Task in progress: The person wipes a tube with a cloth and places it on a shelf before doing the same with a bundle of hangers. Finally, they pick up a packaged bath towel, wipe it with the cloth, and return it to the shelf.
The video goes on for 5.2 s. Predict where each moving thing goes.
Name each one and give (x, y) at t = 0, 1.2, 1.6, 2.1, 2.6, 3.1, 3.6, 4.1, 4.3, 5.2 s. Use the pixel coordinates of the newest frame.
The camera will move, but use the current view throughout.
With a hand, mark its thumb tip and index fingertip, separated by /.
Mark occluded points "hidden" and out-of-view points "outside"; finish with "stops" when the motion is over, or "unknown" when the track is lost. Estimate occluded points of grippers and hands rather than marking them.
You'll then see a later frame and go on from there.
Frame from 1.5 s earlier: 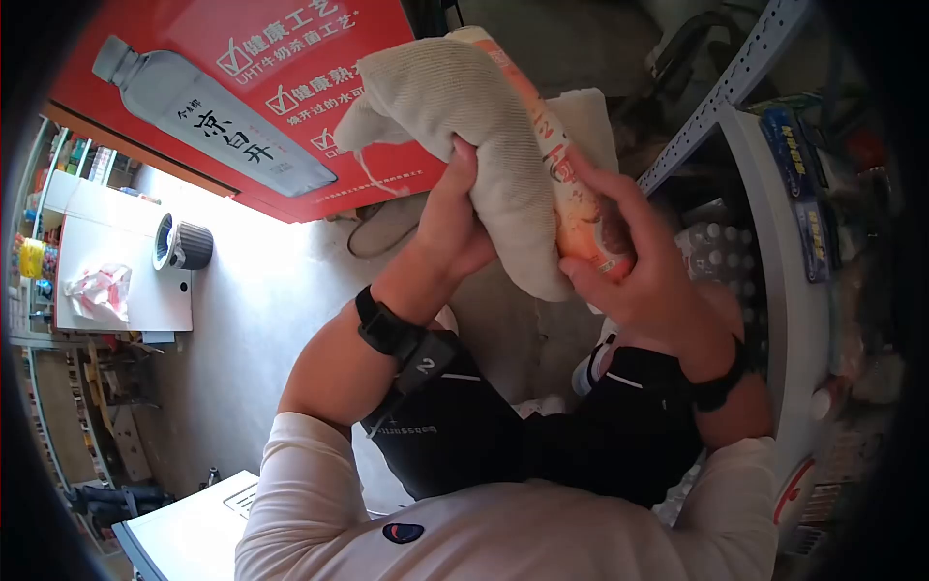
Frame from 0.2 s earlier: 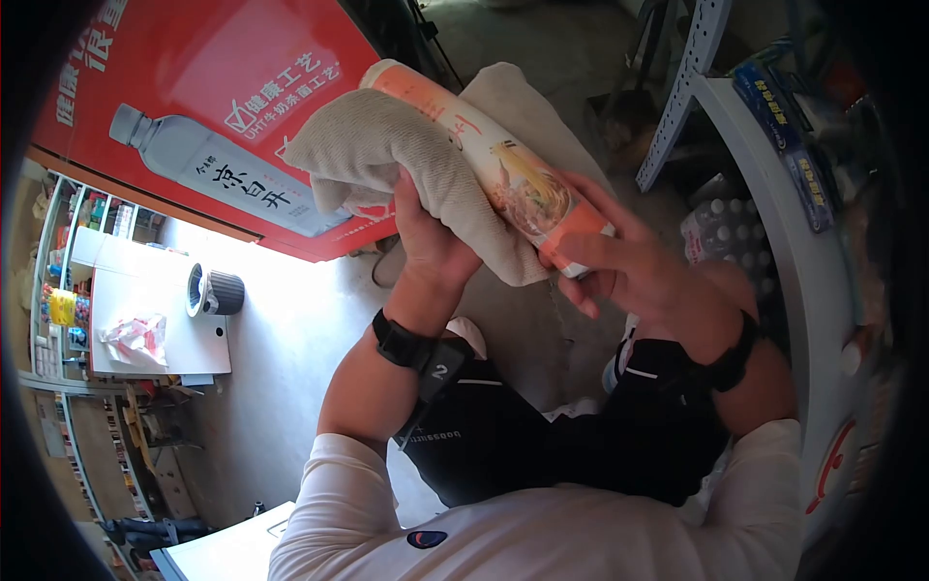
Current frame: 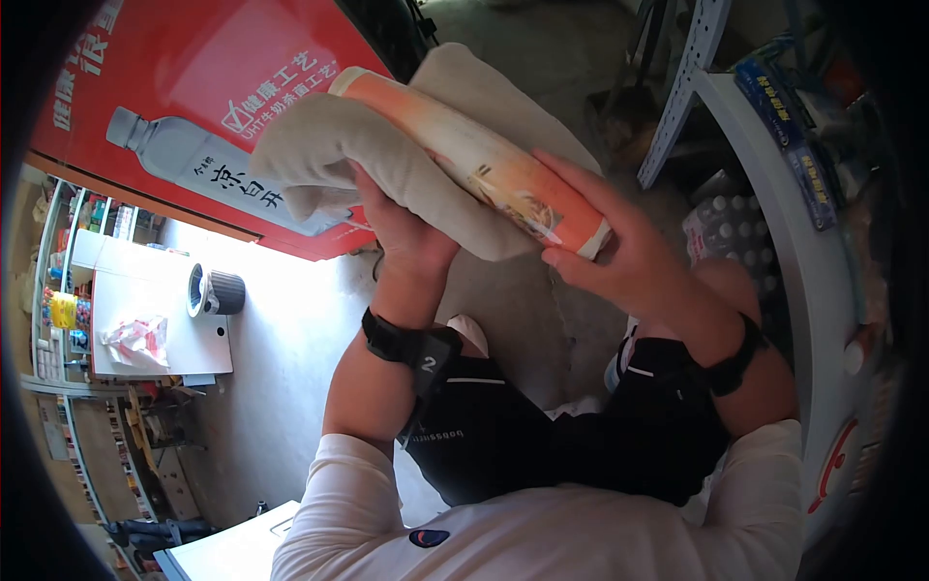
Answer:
beige cloth towel: (392, 153) (405, 157) (467, 179) (507, 229) (541, 202) (527, 224) (482, 214) (574, 317) (519, 272) (550, 229)
orange and white tube: (472, 157) (480, 168) (521, 149) (567, 250) (621, 204) (637, 159) (640, 157) (651, 171) (669, 150) hidden
left hand: (347, 155)/(397, 108) (364, 149)/(423, 111) (485, 205)/(510, 164) (483, 247)/(534, 219) (520, 227)/(558, 204) (506, 187)/(546, 188) (543, 242)/(520, 193) (606, 276)/(607, 215) (592, 225)/(579, 164) (560, 253)/(550, 196)
right hand: (553, 250)/(545, 159) (550, 281)/(541, 174) (542, 292)/(568, 173) (614, 156)/(571, 164) (673, 97)/(631, 114) (719, 99)/(682, 98) (694, 105)/(660, 113) (674, 125)/(643, 127) (677, 149)/(656, 138) unknown

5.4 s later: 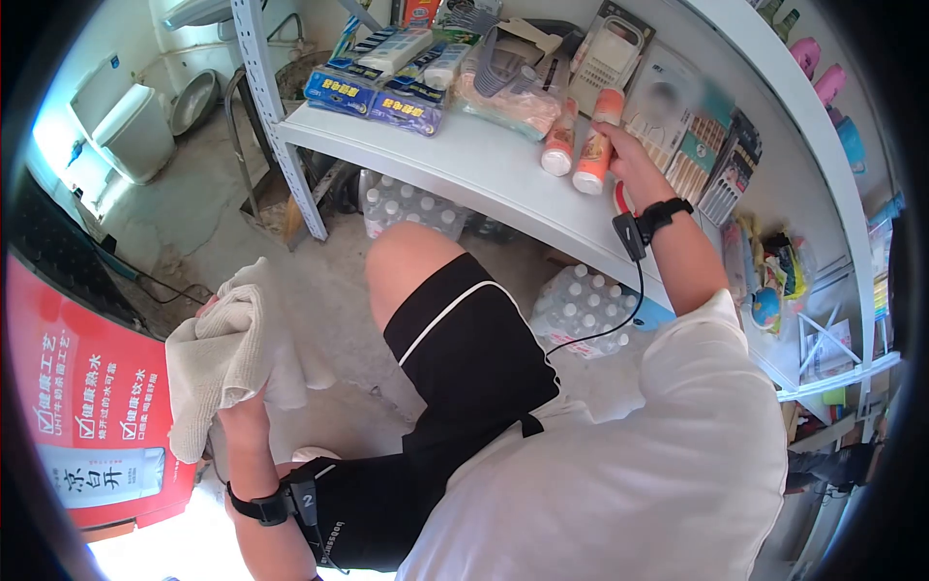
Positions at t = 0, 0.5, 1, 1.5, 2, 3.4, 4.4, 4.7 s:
beige cloth towel: (232, 349) (223, 368) (219, 349) (196, 365) (198, 348) (141, 409) (132, 392) (132, 390)
orange and white tube: (598, 141) (583, 149) (582, 163) stops
bundle of gray hangers with cardboard sleeve: (520, 61) (520, 61) (520, 61) (522, 49) (499, 91) (198, 320) (175, 307) (173, 309)
left hand: (254, 350)/(222, 319) (252, 361)/(209, 323) (263, 346)/(214, 298) (230, 360)/(182, 318) (220, 349)/(201, 323) (105, 433)/(105, 389) (119, 385)/(134, 356) (123, 382)/(141, 352)
right hand: (593, 122)/(595, 124) (577, 128)/(580, 130) (535, 41)/(539, 64) (531, 58)/(532, 64) (523, 123)/(511, 118) (212, 347)/(209, 344) (201, 377)/(205, 379) (198, 380)/(211, 382)

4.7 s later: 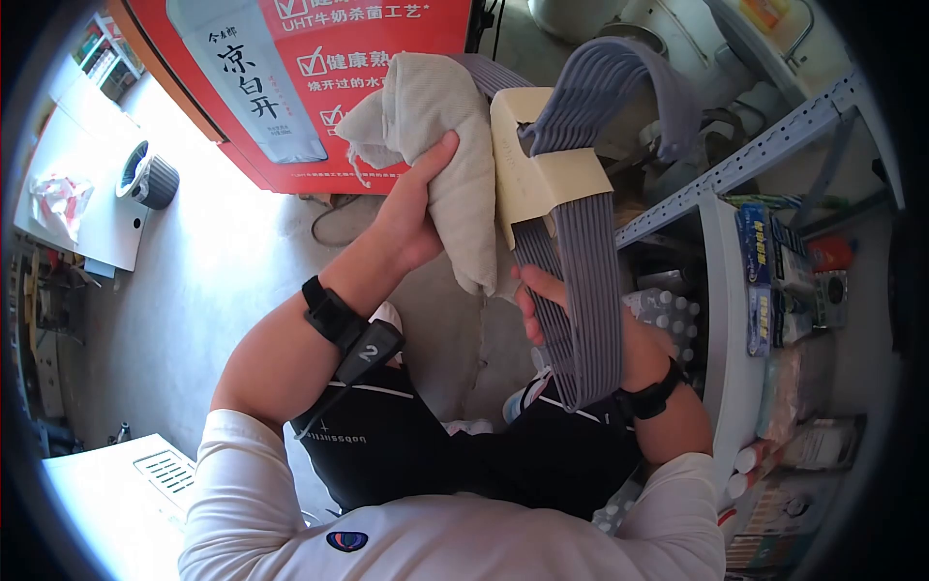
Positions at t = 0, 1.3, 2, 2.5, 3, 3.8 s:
beige cloth towel: (436, 145) (447, 148) (395, 119) (385, 110) (403, 125) (363, 148)
bundle of gray hangers with cardboard sleeve: (559, 182) (582, 190) (559, 202) (522, 211) (533, 219) (530, 199)
left hand: (449, 134)/(485, 143) (460, 138)/(487, 144) (408, 103)/(426, 104) (406, 116)/(432, 112) (425, 145)/(441, 126) (344, 114)/(434, 100)
right hand: (531, 273)/(519, 278) (544, 281)/(547, 289) (547, 292)/(550, 299) (583, 261)/(590, 249) (594, 265)/(600, 254) (612, 269)/(621, 245)

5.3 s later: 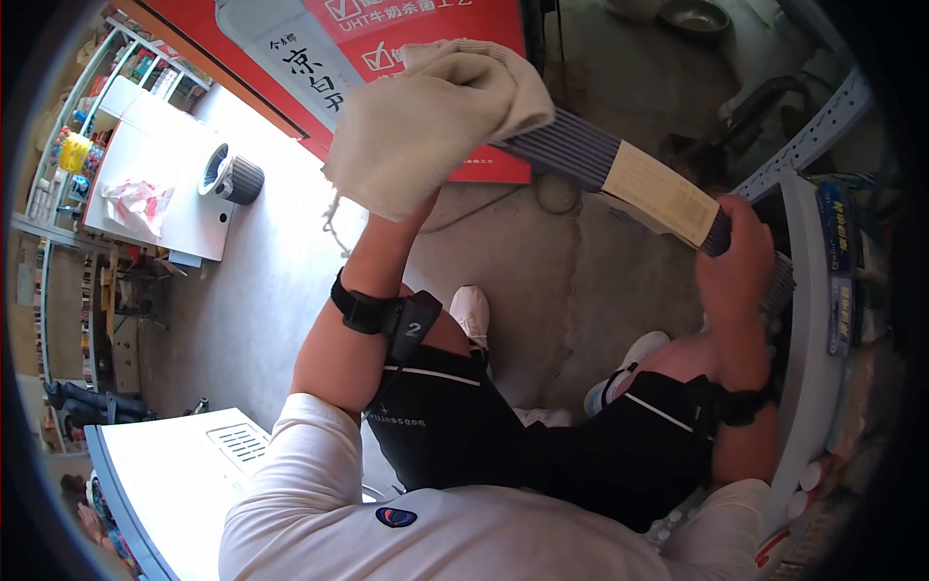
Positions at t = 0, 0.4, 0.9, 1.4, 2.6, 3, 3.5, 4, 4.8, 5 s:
beige cloth towel: (428, 116) (411, 112) (442, 175) (440, 146) (413, 150) (417, 159) (418, 178) (414, 179) (406, 179) (377, 170)
bundle of gray hangers with cardboard sleeve: (631, 182) (634, 181) (629, 192) (637, 207) (614, 219) (596, 228) (589, 261) (593, 263) (591, 268) (576, 275)
left hand: (468, 123)/(441, 83) (428, 100)/(446, 95) (401, 101)/(459, 97) (472, 136)/(478, 121) (404, 152)/(480, 107) (440, 194)/(493, 131) (411, 207)/(448, 101) (386, 186)/(456, 103) (371, 178)/(439, 95) (320, 155)/(393, 84)
right hand: (713, 238)/(722, 210) (727, 232)/(735, 206) (722, 238)/(725, 206) (727, 251)/(728, 216) (689, 258)/(692, 224) (670, 266)/(667, 233) (648, 263)/(631, 249) (659, 255)/(644, 243) (662, 262)/(656, 250) (660, 272)/(654, 260)

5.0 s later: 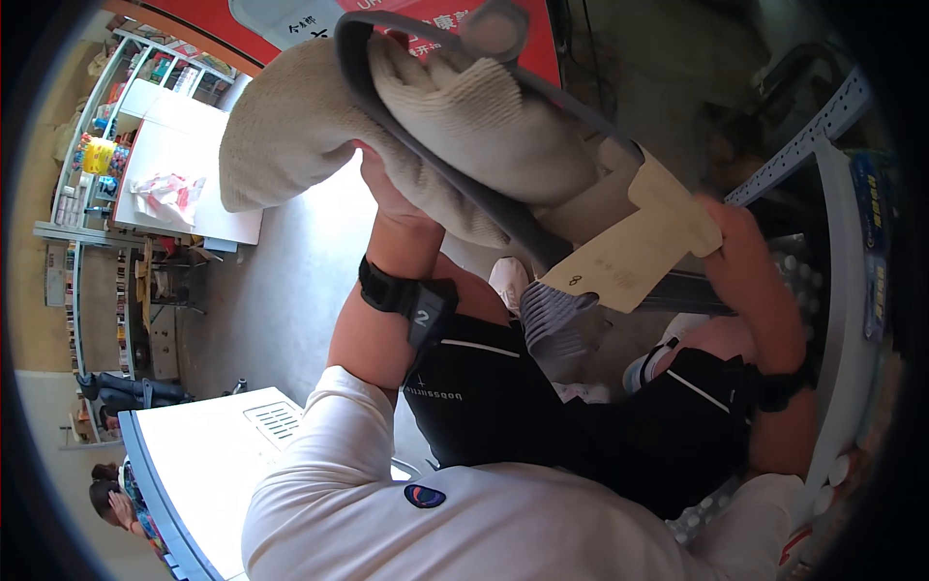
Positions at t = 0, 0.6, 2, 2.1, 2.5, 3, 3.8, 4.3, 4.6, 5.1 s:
beige cloth towel: (399, 131) (441, 140) (439, 157) (452, 171) (450, 144) (452, 167) (438, 129) (352, 118) (372, 98) (505, 130)
bundle of gray hangers with cardboard sleeve: (610, 232) (633, 235) (637, 242) (645, 252) (644, 241) (647, 264) (648, 242) (652, 187) (655, 167) (648, 139)
left hand: (339, 118)/(410, 49) (429, 159)/(484, 83) (456, 126)/(486, 98) (459, 130)/(482, 101) (418, 127)/(448, 71) (425, 147)/(444, 91) (370, 109)/(437, 49) (375, 69)/(417, 39) (341, 78)/(376, 52) (518, 89)/(541, 80)
right hand: (698, 235)/(692, 222) (710, 242)/(705, 227) (712, 247)/(710, 234) (718, 249)/(715, 237) (715, 249)/(712, 232) (716, 261)/(705, 238) (722, 270)/(713, 247) (729, 239)/(740, 221) (734, 227)/(743, 201) (695, 225)/(719, 192)

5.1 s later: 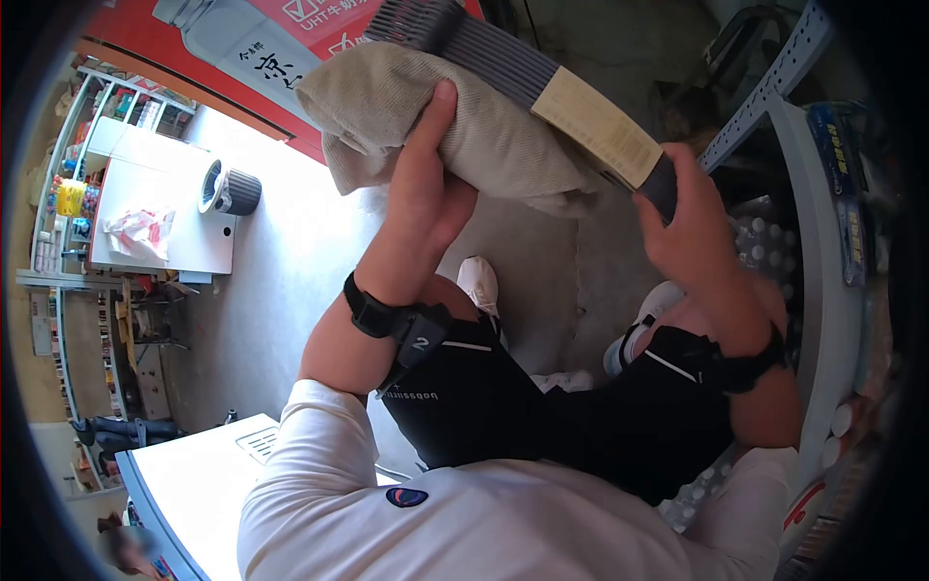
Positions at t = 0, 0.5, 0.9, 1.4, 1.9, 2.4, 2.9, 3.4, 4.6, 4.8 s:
beige cloth towel: (436, 128) (407, 103) (400, 97) (431, 121) (417, 124) (401, 125) (423, 127) (413, 131) (494, 158) (539, 181)
bundle of gray hangers with cardboard sleeve: (581, 116) (568, 114) (582, 124) (583, 131) (572, 143) (562, 143) (570, 149) (575, 146) (660, 130) (621, 124)
left hand: (441, 87)/(467, 76) (442, 155)/(446, 71) (434, 101)/(454, 72) (439, 111)/(432, 65) (406, 114)/(395, 67) (403, 113)/(402, 66) (447, 106)/(424, 65) (422, 121)/(400, 71) (496, 127)/(486, 70) (563, 164)/(544, 101)
right hand: (640, 194)/(661, 157) (614, 213)/(639, 176) (627, 215)/(644, 179) (615, 222)/(628, 190) (604, 233)/(606, 224) (613, 232)/(627, 230) (612, 238)/(627, 241) (621, 238)/(636, 242) (661, 172)/(651, 179) (635, 196)/(633, 183)

